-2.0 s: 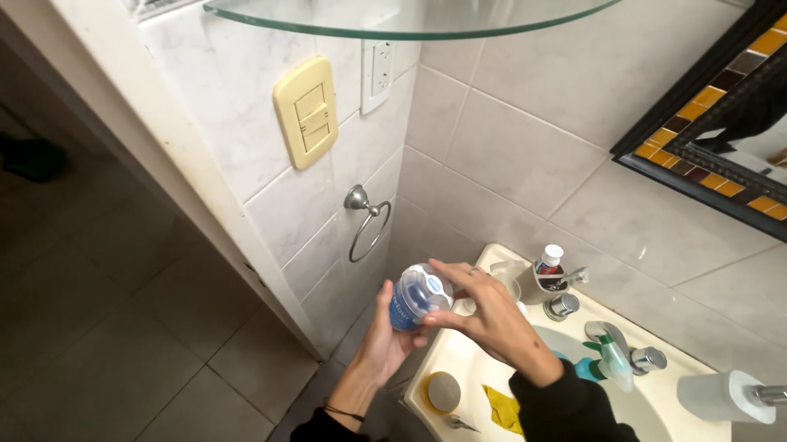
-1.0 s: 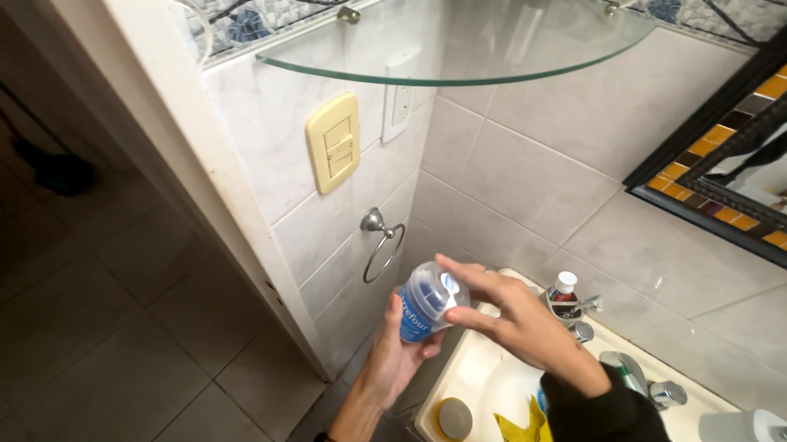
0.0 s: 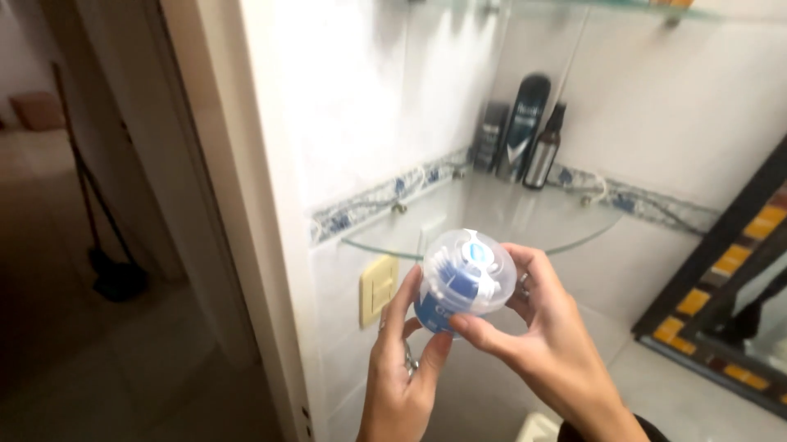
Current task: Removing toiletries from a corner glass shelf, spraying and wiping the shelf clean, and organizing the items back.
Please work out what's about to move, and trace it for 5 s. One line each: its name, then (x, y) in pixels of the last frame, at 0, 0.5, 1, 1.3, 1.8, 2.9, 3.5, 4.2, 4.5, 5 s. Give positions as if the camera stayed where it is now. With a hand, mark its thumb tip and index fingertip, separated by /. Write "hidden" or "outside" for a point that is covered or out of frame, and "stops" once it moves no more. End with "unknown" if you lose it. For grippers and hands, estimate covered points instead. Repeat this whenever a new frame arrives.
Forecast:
clear cotton swab tub with blue label: (462, 281) (431, 208) (408, 187) (413, 213) stops
yellow jar with beige lid: hidden hidden hidden hidden outside outside outside (509, 280) (477, 208) (456, 198)
left hand: (445, 333)/(419, 274) (423, 326)/(432, 293) (420, 355)/(439, 349) outside/(440, 410) outside outside outside (477, 354)/(467, 280) (485, 333)/(503, 311) (466, 359)/(479, 356)
right hand: (457, 327)/(482, 259) (424, 234)/(445, 184) (398, 215)/(434, 163) (475, 284)/(499, 231) outside outside outside (490, 323)/(518, 250) (471, 239)/(488, 186) (451, 226)/(457, 167)

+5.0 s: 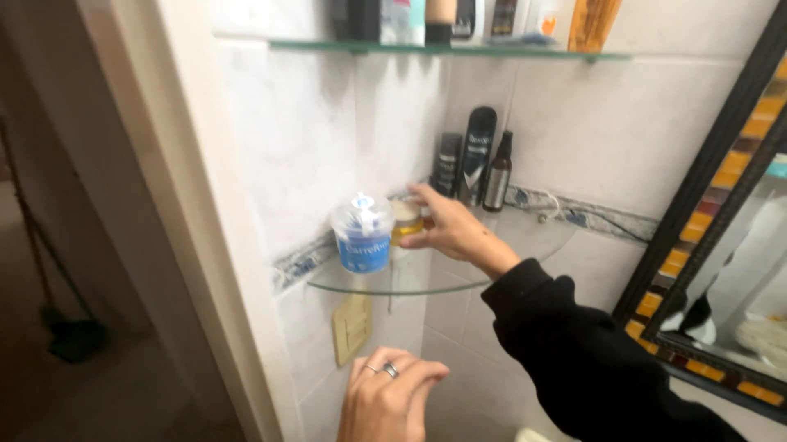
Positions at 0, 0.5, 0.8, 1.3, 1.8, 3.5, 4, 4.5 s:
small white ointment tube: outside outside outside outside outside (516, 204) (519, 186) (505, 188)
left hand: (430, 385)/(442, 380) outside/(430, 436) outside outside outside unknown
right hand: (406, 247)/(407, 187) (535, 362)/(541, 332) outside outside outside (511, 220)/(524, 205) (513, 211)/(526, 196) (554, 238)/(565, 228)

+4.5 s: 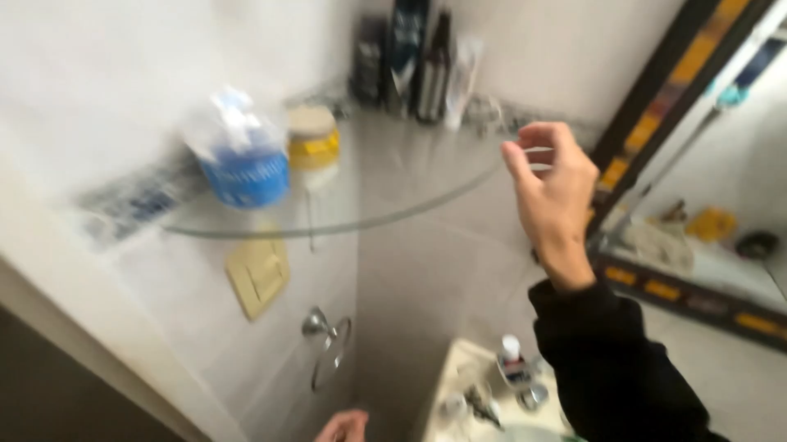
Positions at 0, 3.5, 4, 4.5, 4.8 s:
left hand: (362, 420)/(363, 413) (345, 85)/(319, 45) (332, 65)/(330, 58) (370, 49)/(357, 5) (437, 288)/(421, 268)

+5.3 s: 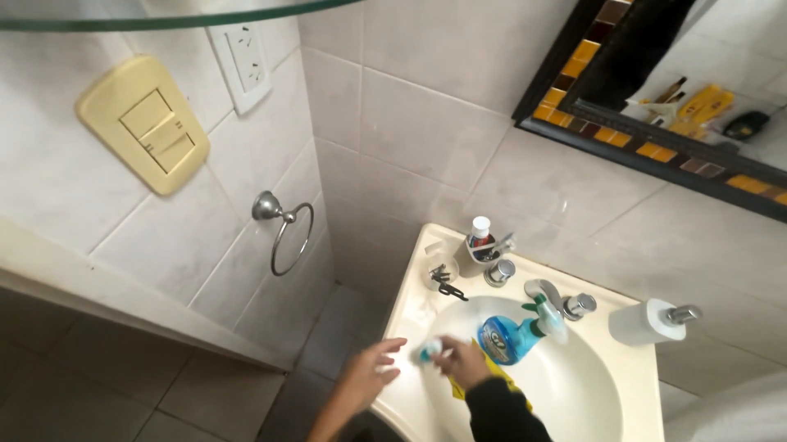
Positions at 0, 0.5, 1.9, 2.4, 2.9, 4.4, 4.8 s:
white and teal dental floss case: (429, 351) (396, 375) outside outside outside stops
left hand: (394, 379)/(403, 343) (398, 406)/(401, 360) unknown
right hand: (433, 360)/(433, 344) (406, 395)/(402, 365) outside outside outside (456, 297)/(455, 290) (447, 288)/(461, 256)

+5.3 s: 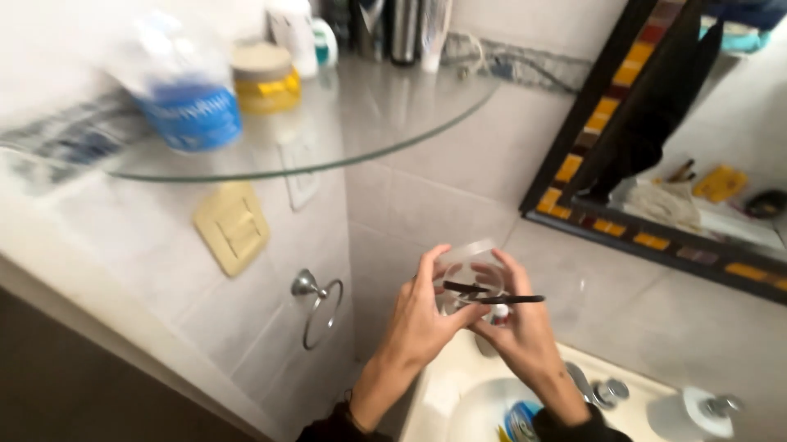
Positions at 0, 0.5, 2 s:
clear flip-lid container with black grooming tools: (471, 282) (448, 157) (363, 45)
left hand: (489, 314)/(449, 247) (454, 197)/(377, 97) (291, 194)/(302, 178)
right hand: (461, 327)/(494, 247) (433, 216)/(479, 104) (346, 81)/(392, 39)

